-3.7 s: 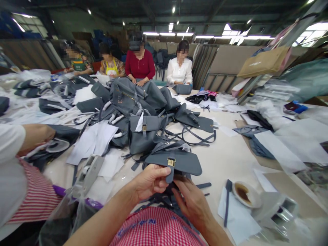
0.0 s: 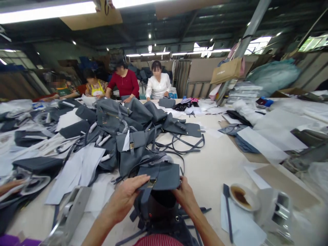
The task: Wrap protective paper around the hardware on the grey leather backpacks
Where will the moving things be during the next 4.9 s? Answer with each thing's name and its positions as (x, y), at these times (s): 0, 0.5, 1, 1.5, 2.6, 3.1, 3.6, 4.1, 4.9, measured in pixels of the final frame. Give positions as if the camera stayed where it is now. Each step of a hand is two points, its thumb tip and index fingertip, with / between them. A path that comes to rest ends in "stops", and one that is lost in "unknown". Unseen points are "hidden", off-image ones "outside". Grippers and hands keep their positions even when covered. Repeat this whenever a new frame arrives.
grey leather backpack: (159, 197) (156, 183) (155, 188) (155, 189) (153, 190) stops
left hand: (138, 190)/(151, 179) (173, 211)/(181, 204) (170, 188)/(170, 187) (180, 190)/(181, 191) (181, 194)/(181, 201) (180, 195)/(180, 202) (181, 195)/(180, 203) (181, 194)/(181, 202) (177, 193)/(180, 197)
right hand: (170, 184)/(174, 179) (177, 185)/(176, 177) (178, 188)/(182, 177) (181, 192)/(182, 185) (186, 193)/(185, 194) (186, 192)/(185, 196) (187, 194)/(184, 197) (187, 192)/(188, 200) (209, 222)/(212, 231)

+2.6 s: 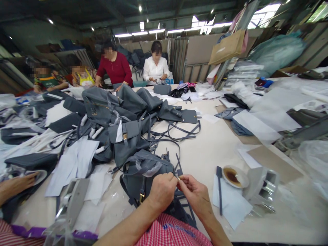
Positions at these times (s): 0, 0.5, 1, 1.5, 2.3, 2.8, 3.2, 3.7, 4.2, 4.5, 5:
grey leather backpack: (146, 179) (145, 180) (145, 180) (145, 180) (144, 180) (145, 180) (146, 188) (147, 188) (153, 183) (153, 184) (156, 183)
left hand: (174, 181)/(174, 187) (173, 182)/(173, 188) (174, 182)/(173, 189) (174, 181)/(174, 188) (169, 181)/(172, 184) (164, 199)/(173, 189) (133, 183)/(139, 179) (133, 186)/(138, 174) (143, 173)/(147, 162) (144, 172)/(146, 170) (146, 171)/(148, 173)
right hand: (179, 180)/(178, 181) (178, 180)/(178, 183) (179, 181)/(177, 183) (180, 178)/(181, 186) (201, 203)/(203, 210) (198, 194)/(194, 196) (188, 196)/(186, 196) (181, 208)/(180, 212) (210, 203)/(208, 209) (220, 184)/(218, 187) (212, 178)/(216, 183)

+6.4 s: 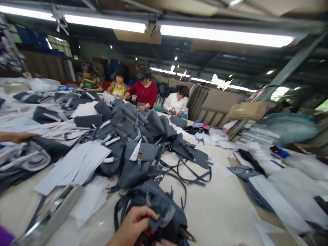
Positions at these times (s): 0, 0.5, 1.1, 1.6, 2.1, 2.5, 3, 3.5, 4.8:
grey leather tag with strap: hidden hidden (154, 236) (156, 239) (158, 238) (162, 234) (158, 239) stops

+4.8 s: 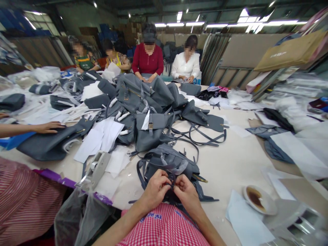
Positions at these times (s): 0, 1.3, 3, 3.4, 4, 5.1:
grey leather backpack: (167, 169) (168, 169) (168, 170) (169, 170) (166, 168) (172, 174)
grey leather tag with strap: (172, 184) (169, 194) (168, 174) (168, 173) (168, 174) (164, 185)
white protective paper sheet: (247, 220) (247, 220) (247, 220) (247, 220) (276, 190) hidden
left hand: (168, 187)/(173, 189) (171, 179)/(169, 180) (179, 176)/(174, 178) (180, 176)/(174, 178) (179, 176)/(176, 178) (176, 170)/(176, 173)
right hand: (174, 187)/(177, 186) (168, 207)/(167, 195) (252, 195)/(257, 193) (255, 195)/(255, 192) (237, 205)/(232, 202) (193, 210)/(203, 183)

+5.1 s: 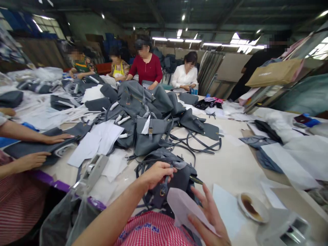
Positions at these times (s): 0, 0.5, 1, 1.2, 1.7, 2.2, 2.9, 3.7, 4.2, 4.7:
grey leather tag with strap: (164, 187) (161, 188) (166, 194) (165, 194) (160, 201) (159, 206) (158, 200) (155, 204) (156, 210) (165, 212)
white protective paper sheet: (187, 210) (164, 198) (165, 195) (166, 194) (159, 195) (157, 201) (154, 199) (152, 199) (153, 204) (162, 208)
left hand: (175, 172)/(175, 176) (173, 172)/(169, 171) (176, 175)/(169, 173) (174, 176)/(168, 175) (155, 170)/(154, 175) (163, 193)/(162, 192) (161, 197)/(163, 191) (157, 202)/(159, 199) (155, 207)/(157, 202) (165, 190)/(163, 191)
right hand: (191, 212)/(201, 187) (171, 196)/(168, 196) (174, 188)/(166, 184) (173, 188)/(165, 184) (161, 196)/(164, 185) (160, 200)/(167, 188) (165, 181)/(167, 184) (165, 186)/(164, 178) (161, 187)/(162, 185) (164, 185)/(164, 187)

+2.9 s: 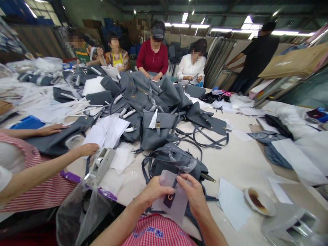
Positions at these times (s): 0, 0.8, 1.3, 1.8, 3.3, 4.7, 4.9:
grey leather tag with strap: (171, 195) (168, 199) (169, 204) (179, 206) (196, 189) hidden hidden
white protective paper sheet: (172, 196) (172, 195) (175, 199) (180, 204) (198, 192) (193, 200) (191, 197)
left hand: (173, 192)/(174, 185) (170, 197)/(171, 193) (169, 202)/(170, 197) (178, 185)/(175, 186) (195, 184)/(193, 182) (194, 185)/(189, 184) (187, 176)/(189, 181)
right hand: (177, 177)/(178, 179) (179, 181)/(176, 173) (173, 182)/(174, 180) (177, 181)/(176, 182) (212, 213)/(207, 204) (194, 219)/(192, 202) (193, 222)/(187, 201)

